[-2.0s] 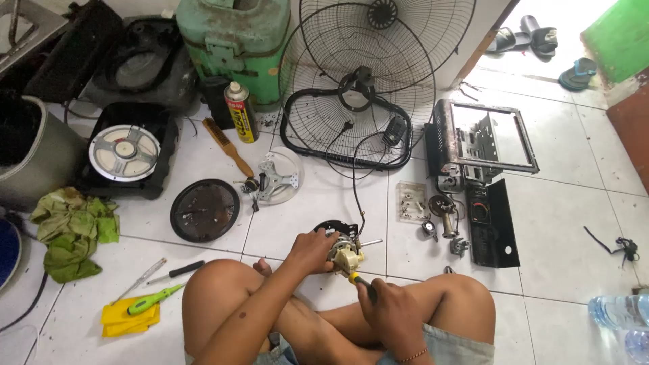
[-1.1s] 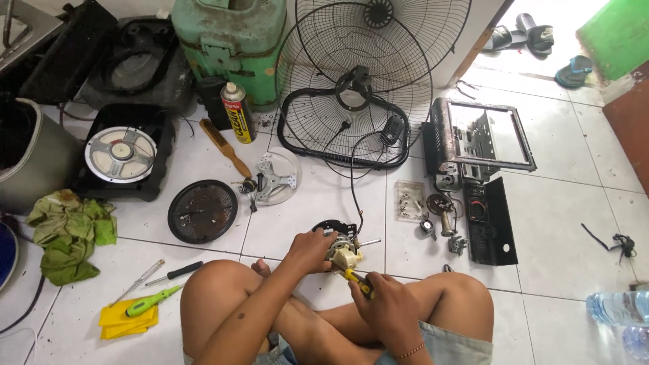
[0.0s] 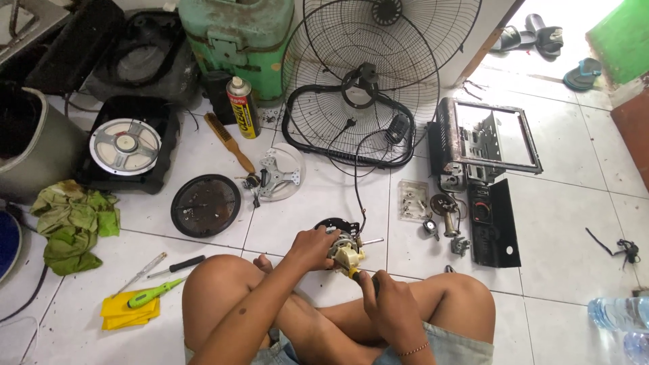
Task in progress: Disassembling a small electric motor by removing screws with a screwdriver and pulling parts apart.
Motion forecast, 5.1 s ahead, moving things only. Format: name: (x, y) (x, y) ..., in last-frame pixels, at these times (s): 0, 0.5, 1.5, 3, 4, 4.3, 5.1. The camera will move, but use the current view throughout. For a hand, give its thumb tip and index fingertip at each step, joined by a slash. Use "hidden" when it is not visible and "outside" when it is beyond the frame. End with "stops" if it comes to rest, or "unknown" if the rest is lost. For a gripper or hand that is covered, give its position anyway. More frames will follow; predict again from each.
right hand: (362, 278)/(375, 293) (362, 281)/(374, 285) (357, 279)/(379, 270) (360, 281)/(365, 264) (359, 288)/(374, 281) (360, 284)/(379, 296) (364, 284)/(381, 285)

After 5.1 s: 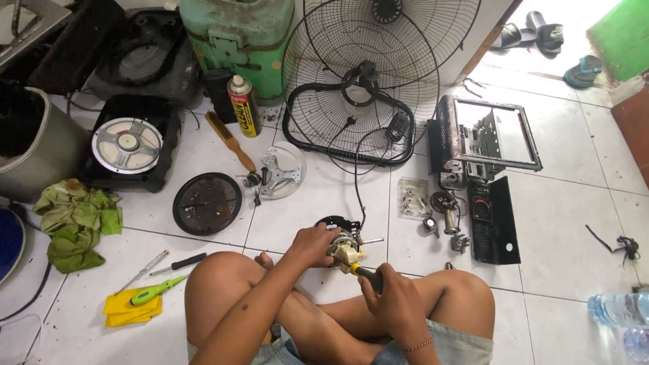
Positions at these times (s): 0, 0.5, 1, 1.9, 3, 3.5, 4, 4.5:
right hand: (363, 280)/(380, 281) (359, 286)/(369, 271) (362, 277)/(382, 288) (364, 274)/(384, 299) (357, 278)/(375, 270) (364, 273)/(381, 296) (365, 281)/(380, 278) (363, 279)/(376, 270)

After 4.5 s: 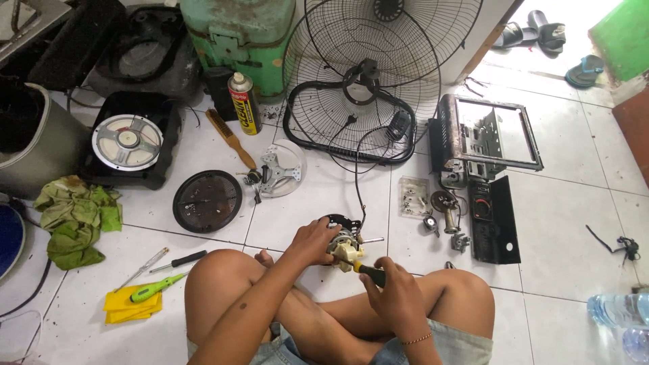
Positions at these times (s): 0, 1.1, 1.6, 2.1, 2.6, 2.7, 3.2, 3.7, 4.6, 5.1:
left hand: (330, 261)/(338, 227) (326, 254)/(333, 256) (324, 252)/(329, 252) (327, 252)/(329, 253) (330, 252)/(330, 253) (328, 252)/(327, 251) (320, 256)/(332, 257) stops
right hand: (364, 278)/(378, 268) (357, 279)/(370, 275) (354, 282)/(371, 273) (353, 285)/(373, 276) (359, 280)/(370, 273) (359, 281)/(371, 276) (362, 282)/(373, 281) stops

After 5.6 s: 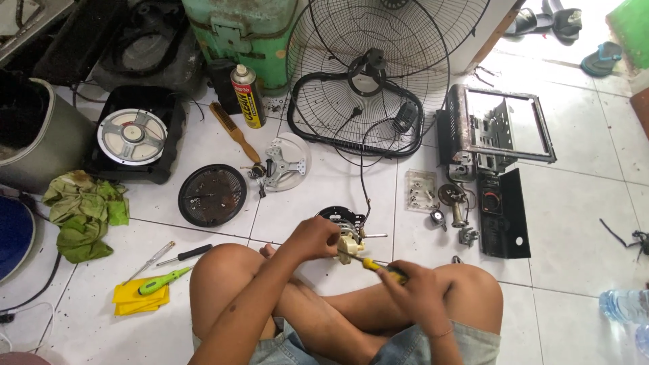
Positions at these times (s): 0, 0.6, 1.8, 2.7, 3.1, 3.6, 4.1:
yellow and black screwdriver: (376, 267) (402, 232) (396, 228) (384, 239) (377, 253) stops
electric fan motor: (344, 233) (328, 233) stops
left hand: (332, 251)/(328, 247) (294, 200)/(293, 195) (203, 215)/(207, 211) (338, 263)/(328, 215) (331, 262)/(323, 221) (323, 266)/(318, 224) (326, 260)/(323, 222)
right hand: (382, 274)/(389, 271) (413, 234)/(400, 239) (407, 231)/(395, 237) (390, 244)/(385, 245) (377, 257)/(388, 252) stops

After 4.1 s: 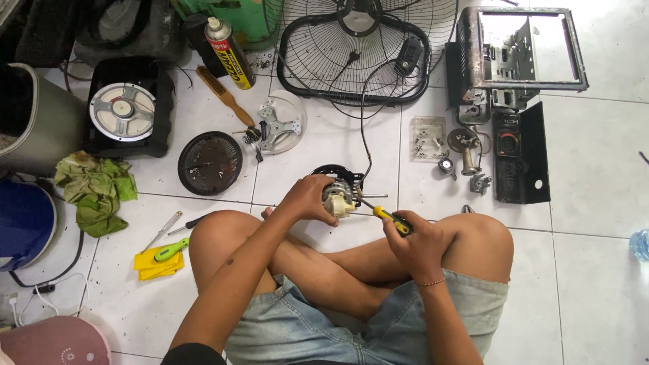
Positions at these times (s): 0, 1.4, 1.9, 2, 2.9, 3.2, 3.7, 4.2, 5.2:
left hand: (335, 226)/(332, 185) (343, 208)/(327, 177) (341, 208)/(327, 177) (341, 208)/(327, 177) (354, 210)/(326, 186) stops
right hand: (386, 220)/(396, 216) (380, 228)/(393, 214) (376, 228)/(390, 214) (376, 229)/(390, 214) (389, 219)/(395, 237) (386, 218)/(393, 235) (380, 228)/(392, 222) (382, 215)/(393, 240) (374, 212)/(397, 229)

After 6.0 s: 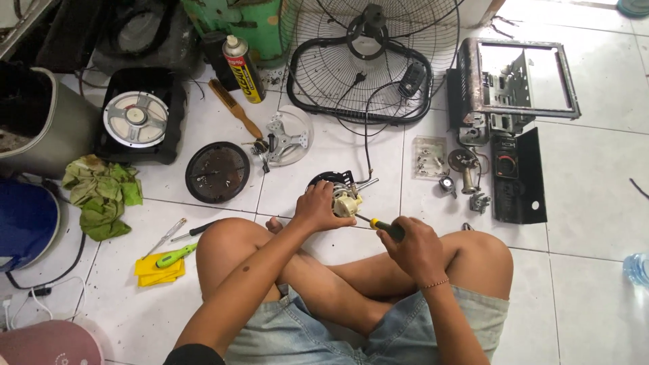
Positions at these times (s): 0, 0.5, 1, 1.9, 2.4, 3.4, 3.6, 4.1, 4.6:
yellow and black screwdriver: (380, 225) (380, 224) (381, 224) (380, 225) (384, 226) (373, 228) (374, 229) (367, 232) (369, 234)
left hand: (352, 223)/(330, 192) (351, 220)/(330, 188) (351, 220)/(330, 187) (347, 220)/(328, 188) (345, 226)/(330, 191) (343, 226)/(327, 189) (343, 228)/(327, 190) (339, 231)/(327, 190) (345, 229)/(324, 191)
right hand: (384, 232)/(395, 229) (379, 232)/(391, 223) (382, 235)/(391, 220) (386, 222)/(393, 236) (392, 234)/(394, 225) (375, 228)/(387, 236) (378, 235)/(387, 227) (369, 242)/(378, 230) (378, 233)/(385, 242)

